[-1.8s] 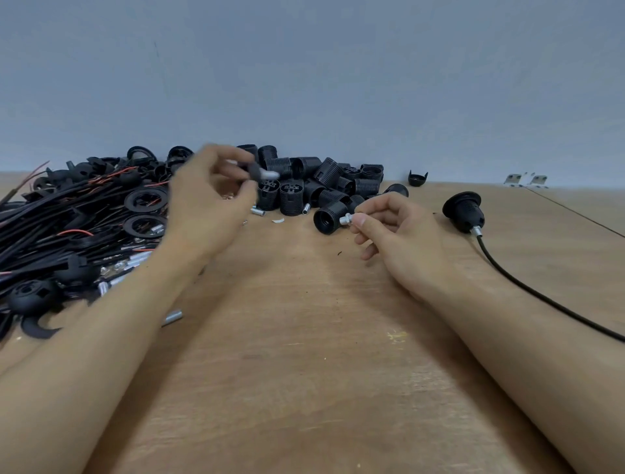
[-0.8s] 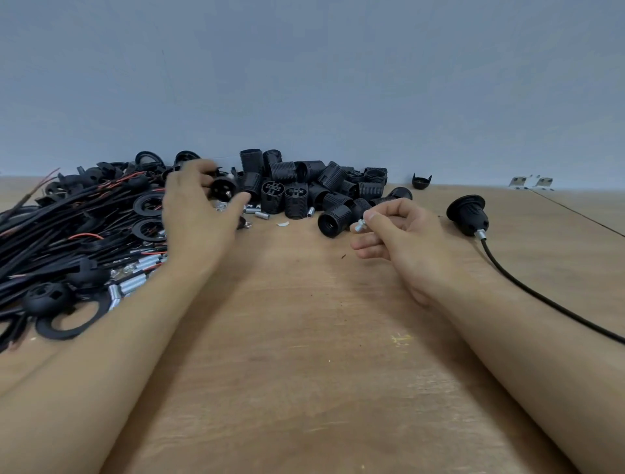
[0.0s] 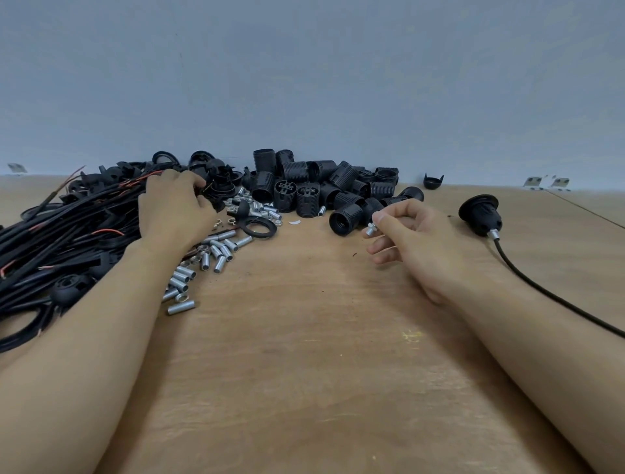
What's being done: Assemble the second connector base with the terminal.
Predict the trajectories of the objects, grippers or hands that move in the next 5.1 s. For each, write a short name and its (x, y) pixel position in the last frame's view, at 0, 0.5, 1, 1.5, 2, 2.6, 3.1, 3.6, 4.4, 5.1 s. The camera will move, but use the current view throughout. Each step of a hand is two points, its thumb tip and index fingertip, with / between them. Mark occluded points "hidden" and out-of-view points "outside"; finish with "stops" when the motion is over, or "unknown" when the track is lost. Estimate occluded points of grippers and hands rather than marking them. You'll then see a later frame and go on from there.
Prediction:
small threaded metal tube with nut: (370, 230) (364, 233) (362, 239) (357, 242) (360, 240) (353, 223) (339, 233) (336, 233) (344, 240) (338, 235)
left hand: (198, 200)/(202, 183) (204, 200)/(202, 186) (166, 220)/(96, 201) (162, 190)/(162, 185) (152, 261)/(140, 233) (319, 241)/(311, 219) (321, 229)/(330, 224) (326, 245)/(325, 221) (330, 251)/(330, 223) (328, 251)/(327, 222)
right hand: (374, 212)/(376, 219) (366, 217)/(370, 224) (362, 223)/(366, 229) (356, 223)/(360, 230) (360, 223)/(364, 231) (361, 224)/(360, 218) (346, 235)/(348, 224) (341, 226)/(342, 233) (347, 216)/(349, 258) (342, 217)/(344, 251)

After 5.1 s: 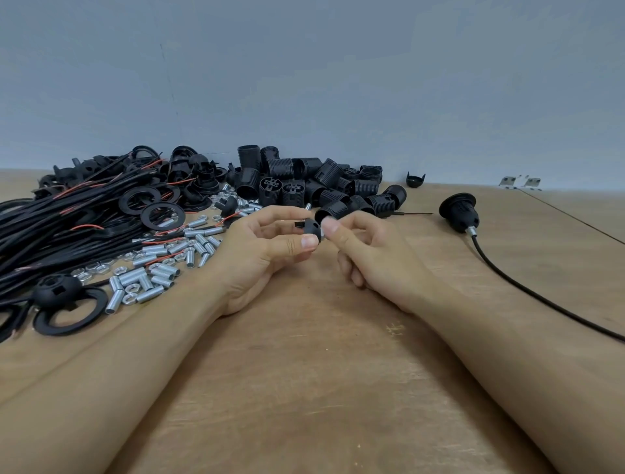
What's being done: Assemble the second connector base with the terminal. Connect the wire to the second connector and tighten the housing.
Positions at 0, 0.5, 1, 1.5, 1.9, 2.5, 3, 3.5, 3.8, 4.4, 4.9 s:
small threaded metal tube with nut: (323, 232) (329, 238) (324, 238) (329, 238) (331, 239) (328, 228) (325, 224) (307, 212) (297, 205) (276, 191) hidden
black domed connector cap: (311, 230) (317, 235) (312, 238) (317, 240) (318, 242) (314, 228) (311, 221) (266, 211) (271, 210) (283, 209) (284, 217)
black cable with red and black wires: hidden hidden hidden hidden hidden (182, 256) (198, 261) (335, 220) (356, 254) (336, 218) (326, 222)
left hand: (314, 247)/(313, 218) (326, 254)/(320, 222) (323, 255)/(310, 223) (137, 200)/(114, 184) (94, 241)/(84, 227) (292, 210)/(301, 202) (313, 237)/(325, 237) (282, 226)/(302, 226) (276, 220)/(294, 210) (278, 197)/(279, 201) (277, 193)/(294, 209)
right hand: (328, 213)/(330, 247) (329, 220)/(351, 259) (324, 223)/(328, 253) (329, 221)/(339, 256) (328, 223)/(336, 256) (325, 230)/(326, 233) (326, 226)/(317, 238) (440, 163)/(421, 176) (464, 179)/(486, 169) (344, 221)/(343, 223) (336, 225)/(337, 234)

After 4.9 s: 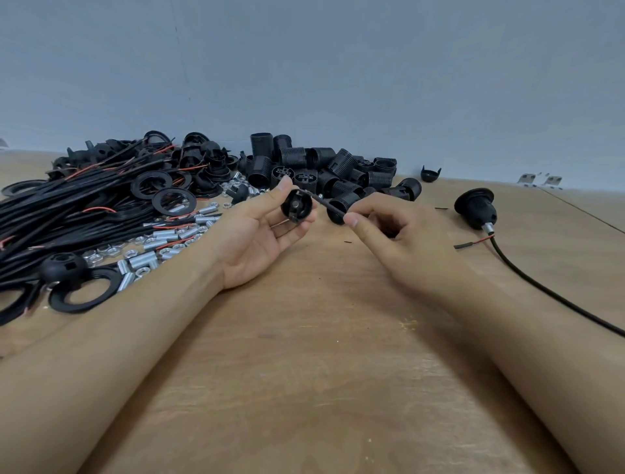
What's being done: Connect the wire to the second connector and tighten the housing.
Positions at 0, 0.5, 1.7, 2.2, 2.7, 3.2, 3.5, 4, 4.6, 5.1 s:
small threaded metal tube with nut: hidden hidden hidden hidden (316, 197) (334, 209) (340, 218) hidden hidden hidden
black domed connector cap: (297, 205) (305, 206) (308, 219) (310, 220) (335, 204) (350, 223) (358, 227) (404, 199) hidden hidden
black cable with red and black wires: (340, 212) (336, 219) (365, 234) (371, 228) (386, 220) (367, 240) (318, 201) (377, 211) (347, 250) (344, 221)
left hand: (291, 180)/(307, 198) (294, 182)/(320, 198) (309, 190)/(316, 213) (315, 190)/(312, 213) (324, 210)/(328, 214) (333, 214)/(332, 235) (294, 175)/(292, 192) (348, 224)/(356, 231) (339, 238)/(329, 240) (330, 210)/(329, 214)
right hand: (350, 215)/(351, 225) (344, 221)/(345, 233) (342, 224)/(342, 240) (343, 217)/(341, 228) (348, 214)/(354, 220) (319, 238)/(327, 218) (329, 233)/(339, 232) (403, 170)/(395, 182) (333, 228)/(332, 241) (346, 216)/(343, 223)

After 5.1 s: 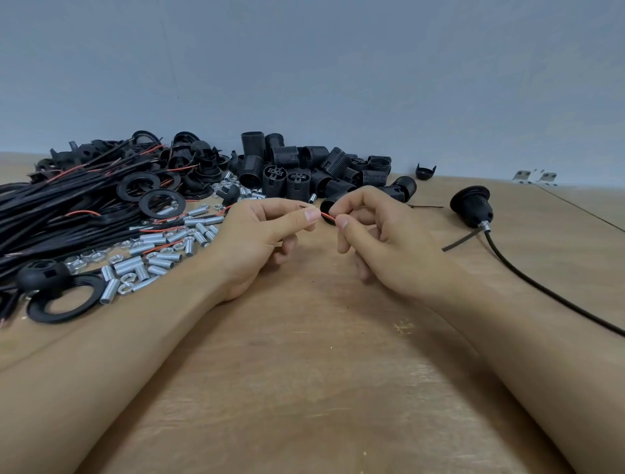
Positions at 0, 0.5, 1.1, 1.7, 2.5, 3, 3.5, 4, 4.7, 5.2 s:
black domed connector cap: hidden (376, 270) (400, 258) (407, 253) (386, 278) (388, 282) (389, 286) (387, 288) hidden hidden
black cable with red and black wires: (337, 222) (358, 235) (389, 193) (419, 212) (381, 224) (384, 227) (385, 226) (383, 228) (372, 222) (362, 226)
black cylindrical socket body: (332, 208) (332, 208) (332, 208) (343, 205) (303, 216) (306, 215) (309, 215) (311, 217) (313, 219) (311, 227)
left hand: (322, 211)/(322, 215) (322, 209)/(322, 214) (316, 212)/(309, 222) (349, 214)/(343, 184) (309, 186)/(301, 221) (311, 184)/(303, 223) (315, 184)/(315, 218) (318, 184)/(333, 212) (313, 189)/(316, 222) (312, 203)/(323, 219)
right hand: (339, 217)/(336, 224) (345, 204)/(345, 221) (381, 174)/(374, 190) (409, 167)/(392, 185) (337, 212)/(327, 214) (337, 215)/(342, 233) (339, 215)/(349, 236) (343, 219)/(353, 238) (332, 216)/(338, 233) (330, 218)/(334, 234)

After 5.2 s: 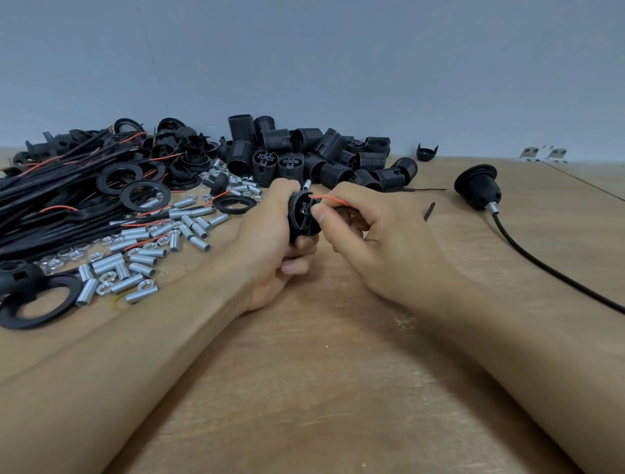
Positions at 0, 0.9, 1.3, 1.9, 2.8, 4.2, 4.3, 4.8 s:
black cable with red and black wires: (357, 212) (359, 191) (348, 185) (369, 217) stops
left hand: (304, 189)/(316, 206) (300, 182)/(303, 206) (302, 183)/(305, 206) (287, 178)/(300, 205) (294, 182)/(307, 209) (295, 185)/(306, 207) (298, 185)/(311, 208) (296, 184)/(311, 208)
right hand: (322, 204)/(327, 222) (332, 183)/(334, 193) (340, 179)/(314, 163) (319, 201)/(316, 203) stops

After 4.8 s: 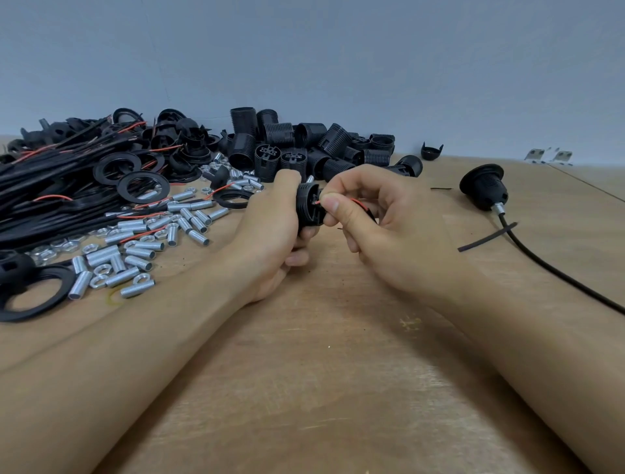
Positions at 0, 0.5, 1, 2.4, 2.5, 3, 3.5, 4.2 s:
black domed connector cap: hidden hidden hidden (413, 232) (405, 226) (412, 232) (375, 250) hidden
black cable with red and black wires: (372, 216) (369, 226) (363, 232) (381, 207) (381, 204) (370, 200) (384, 216) (374, 224)
left hand: (300, 179)/(315, 203) (294, 180)/(304, 204) (286, 183)/(300, 208) (276, 160)/(294, 198) (277, 160)/(291, 198) (297, 152)/(302, 196) (321, 167)/(322, 197) (326, 171)/(329, 198)
right hand: (325, 197)/(322, 202) (323, 205)/(327, 213) (320, 212)/(324, 217) (396, 221)/(378, 214) (391, 217)/(371, 207) (367, 206)/(363, 233) (344, 201)/(333, 207) (330, 203)/(334, 209)

